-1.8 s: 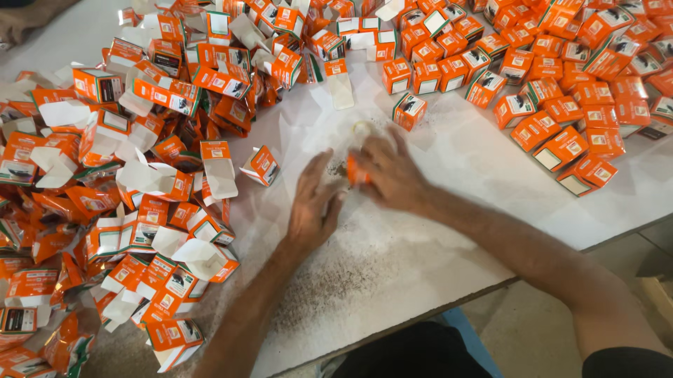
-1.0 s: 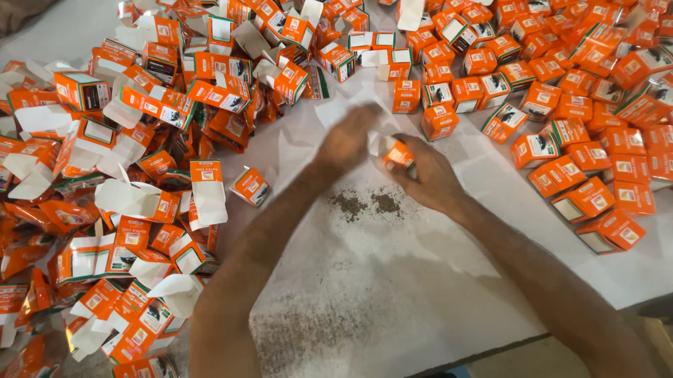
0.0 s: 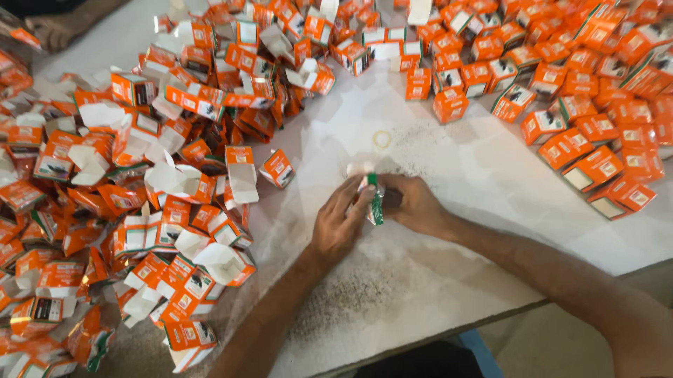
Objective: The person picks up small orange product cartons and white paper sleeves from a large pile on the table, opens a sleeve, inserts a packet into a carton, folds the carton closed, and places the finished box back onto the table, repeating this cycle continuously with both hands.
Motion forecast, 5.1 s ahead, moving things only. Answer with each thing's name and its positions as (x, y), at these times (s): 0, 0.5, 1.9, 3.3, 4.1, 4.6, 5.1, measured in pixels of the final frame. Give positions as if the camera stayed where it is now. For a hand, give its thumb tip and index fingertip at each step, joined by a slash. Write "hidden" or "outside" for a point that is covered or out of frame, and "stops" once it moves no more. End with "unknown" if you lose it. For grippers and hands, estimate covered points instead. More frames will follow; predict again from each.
orange carton: (365, 187) (363, 190) (369, 199) (443, 108) stops
orange carton: (277, 168) (277, 168) (277, 168) (376, 174) (374, 199) (368, 189) (366, 192)
orange and green foil packet: hidden hidden hidden hidden (355, 206) (369, 193) (367, 195)
left hand: (363, 207)/(372, 184) (363, 190)/(351, 174) (370, 203)/(368, 192) (314, 107)/(306, 72) (354, 218)/(347, 208) (370, 208)/(368, 194) (363, 190)/(360, 186)
right hand: (373, 212)/(367, 186) (372, 217)/(366, 179) (375, 210)/(379, 185) (385, 198)/(385, 154) (379, 222)/(378, 186) (374, 218)/(372, 184) (376, 218)/(376, 174)

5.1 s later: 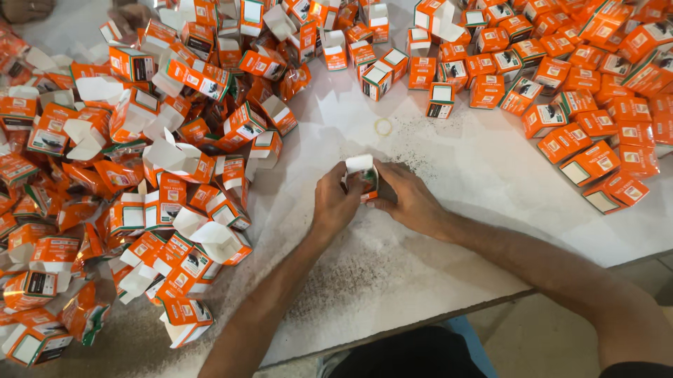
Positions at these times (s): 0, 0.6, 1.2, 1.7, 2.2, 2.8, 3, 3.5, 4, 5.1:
orange carton: (362, 178) (363, 183) (369, 184) (367, 179) (443, 121) stops
orange carton: (278, 113) (278, 113) (278, 113) (278, 113) (294, 104) (377, 164) (374, 169) (366, 175) stops
orange and green foil packet: hidden hidden hidden hidden hidden (319, 86) (337, 106) (366, 180) (369, 181) hidden
left hand: (358, 177)/(356, 173) (348, 174)/(357, 177) (367, 193)/(366, 181) (355, 194)/(358, 178) (288, 117)/(294, 106) (314, 108)/(311, 85) (324, 125)/(335, 101) (353, 190)/(364, 177) (368, 178)/(367, 171) (360, 181)/(363, 160)
right hand: (371, 205)/(373, 162) (376, 204)/(365, 178) (372, 200)/(377, 175) (381, 197)/(372, 184) (389, 161)/(376, 142) (378, 184)/(383, 151) (375, 190)/(375, 158) (371, 205)/(371, 175) (368, 203)/(368, 173) (371, 196)/(375, 173)

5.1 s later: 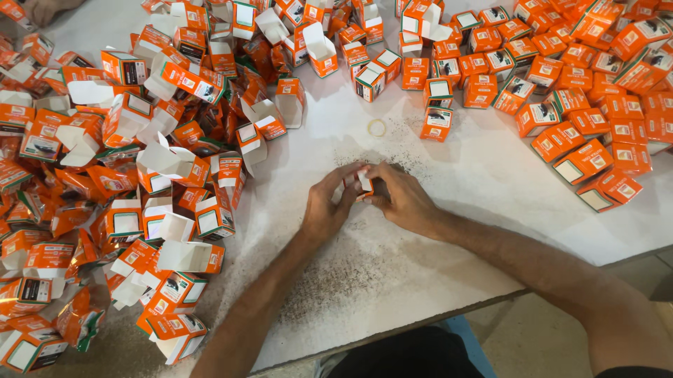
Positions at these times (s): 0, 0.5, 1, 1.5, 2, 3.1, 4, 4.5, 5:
orange carton: (363, 183) (365, 182) (413, 115) (451, 96) hidden hidden hidden hidden hidden
orange carton: hidden hidden hidden (384, 76) (398, 94) (367, 145) (353, 173) stops
orange and green foil packet: hidden hidden hidden hidden hidden (245, 66) (359, 180) (350, 176) (349, 178)
left hand: (355, 185)/(357, 163) (360, 195)/(358, 189) (341, 192)/(337, 167) (390, 93)/(367, 86) (386, 113)/(409, 64) (292, 79)/(266, 72) (354, 193)/(358, 167) (349, 176)/(335, 155) (331, 171)/(342, 172)
right hand: (366, 199)/(370, 176) (365, 200)/(372, 172) (401, 134)/(417, 98) (399, 146)/(414, 106) (426, 141)/(418, 113) (375, 171)/(375, 135) (367, 201)/(356, 169) (361, 199)/(358, 160) (364, 199)/(354, 174)

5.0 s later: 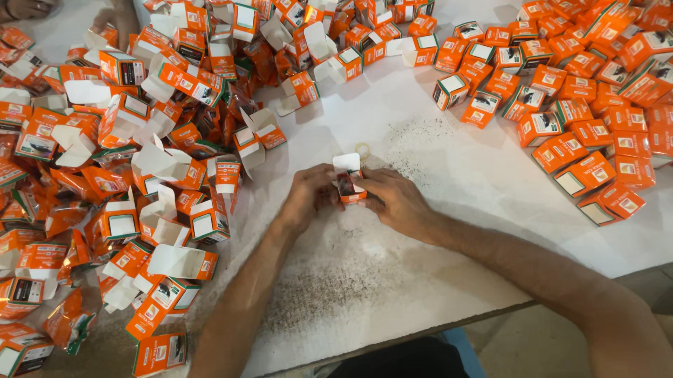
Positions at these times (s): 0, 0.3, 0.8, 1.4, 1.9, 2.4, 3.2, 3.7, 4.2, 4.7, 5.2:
orange carton: (350, 181) (354, 185) (357, 186) (426, 106) (437, 100) stops
orange carton: (300, 90) (300, 90) (300, 90) (300, 90) (385, 139) (372, 155) (356, 180) (351, 178) (354, 181) (357, 182) (358, 175)
orange and green foil packet: hidden hidden hidden hidden hidden (321, 117) (359, 186) hidden hidden hidden hidden
left hand: (330, 177)/(342, 178) (342, 176)/(347, 167) (355, 196)/(354, 183) (314, 120)/(297, 84) (356, 127)/(369, 92) (319, 122)/(322, 105) (358, 187)/(353, 175) (347, 172)/(344, 171) (352, 175)/(351, 169) (356, 189)/(351, 179) (353, 196)/(352, 179)
right hand: (363, 206)/(354, 180) (361, 204)/(353, 180) (359, 201)/(366, 174) (404, 143)/(417, 108) (380, 163)/(386, 132) (369, 185)/(376, 148) (359, 211)/(357, 175) (363, 204)/(363, 170) (361, 203)/(357, 177) (363, 198)/(374, 171) (359, 196)/(352, 156)

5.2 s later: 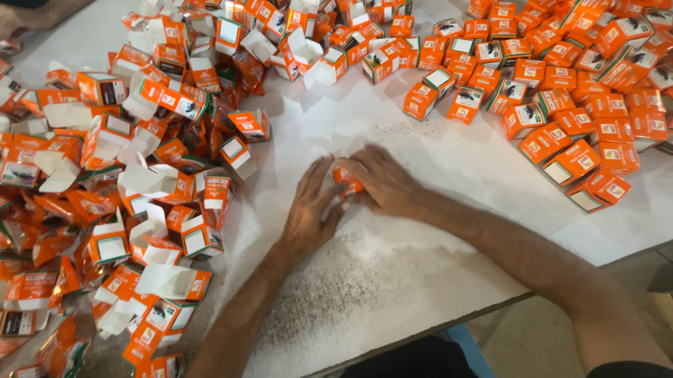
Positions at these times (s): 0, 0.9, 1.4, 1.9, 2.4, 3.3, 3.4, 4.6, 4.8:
orange carton: (348, 180) (397, 108) stops
orange carton: (328, 67) (368, 140) (360, 151) (353, 187) (348, 177) (357, 170) (355, 168) (358, 176) (370, 174)
orange and green foil packet: hidden hidden (327, 60) (344, 183) (352, 180) (362, 171) (363, 169) hidden hidden
left hand: (345, 200)/(342, 183) (328, 59)/(336, 32) (331, 87)/(336, 62) (340, 191)/(333, 193) (347, 181)/(347, 167) (358, 168)/(345, 167) (355, 161)/(345, 163) (357, 160)/(350, 142) (372, 177)/(370, 156)
right hand: (352, 200)/(341, 161) (367, 158)/(377, 126) (363, 169)/(367, 137) (357, 206)/(349, 174) (352, 206)/(347, 168) (362, 195)/(369, 156) (361, 193)/(361, 158) (362, 191)/(365, 173) (374, 187)/(384, 165)

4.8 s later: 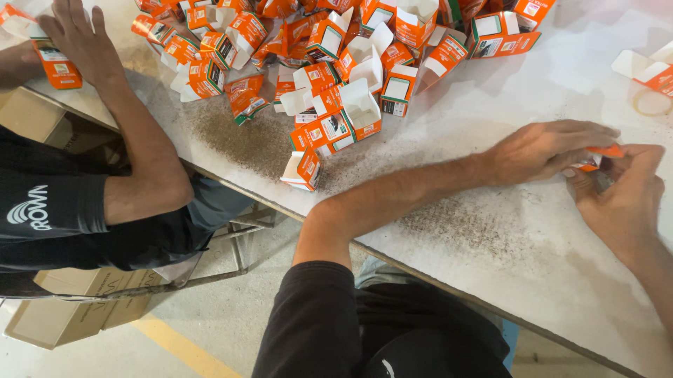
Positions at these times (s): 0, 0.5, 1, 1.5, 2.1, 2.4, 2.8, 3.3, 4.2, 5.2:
orange carton: (595, 156) (592, 154) (594, 159) (589, 164) (574, 145) (640, 109) hidden hidden hidden hidden
orange carton: (654, 73) (654, 73) (654, 73) (654, 73) (654, 73) (654, 73) (664, 75) (671, 126) (599, 152) (570, 143)
orange and green foil packet: hidden hidden hidden hidden hidden hidden hidden hidden (651, 114) (574, 145)
left hand: (587, 161)/(615, 139) (583, 167)/(601, 151) (582, 164)/(585, 160) (572, 168)/(591, 156) (553, 161)/(571, 145) (553, 144)/(570, 116) (637, 88)/outside outside (612, 132)/(644, 103) (580, 136)/(570, 108)
right hand: (574, 172)/(615, 160) (572, 170)/(617, 152) (572, 169)/(616, 152) (572, 173)/(615, 155) (554, 167)/(596, 112) (614, 122)/(670, 85) outside (634, 142)/outside (577, 167)/(602, 166) (545, 175)/(571, 148)

